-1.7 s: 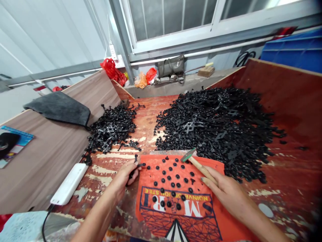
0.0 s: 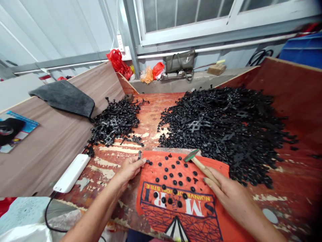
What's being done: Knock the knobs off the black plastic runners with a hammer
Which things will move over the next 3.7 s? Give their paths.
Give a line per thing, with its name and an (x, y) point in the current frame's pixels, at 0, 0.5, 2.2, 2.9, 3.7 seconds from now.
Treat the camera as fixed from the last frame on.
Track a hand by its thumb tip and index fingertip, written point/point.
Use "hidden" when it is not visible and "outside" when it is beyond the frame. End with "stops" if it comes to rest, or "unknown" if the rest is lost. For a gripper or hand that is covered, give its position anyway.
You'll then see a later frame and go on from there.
green-headed hammer with wooden handle: (201, 166) (201, 167) (163, 157) (183, 175) (172, 181)
black plastic runner with knobs: (140, 157) (142, 158) hidden (146, 173) (149, 173)
right hand: (206, 177)/(199, 161) (208, 176)/(200, 163) (173, 170)/(164, 152) (197, 187)/(183, 168) (187, 197)/(171, 175)

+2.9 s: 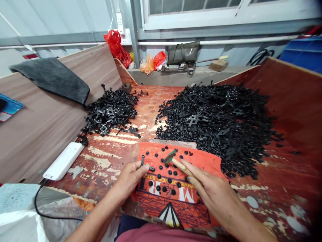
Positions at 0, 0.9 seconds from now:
green-headed hammer with wooden handle: (180, 165) (168, 170)
right hand: (192, 176)/(180, 158) (182, 185)/(168, 165)

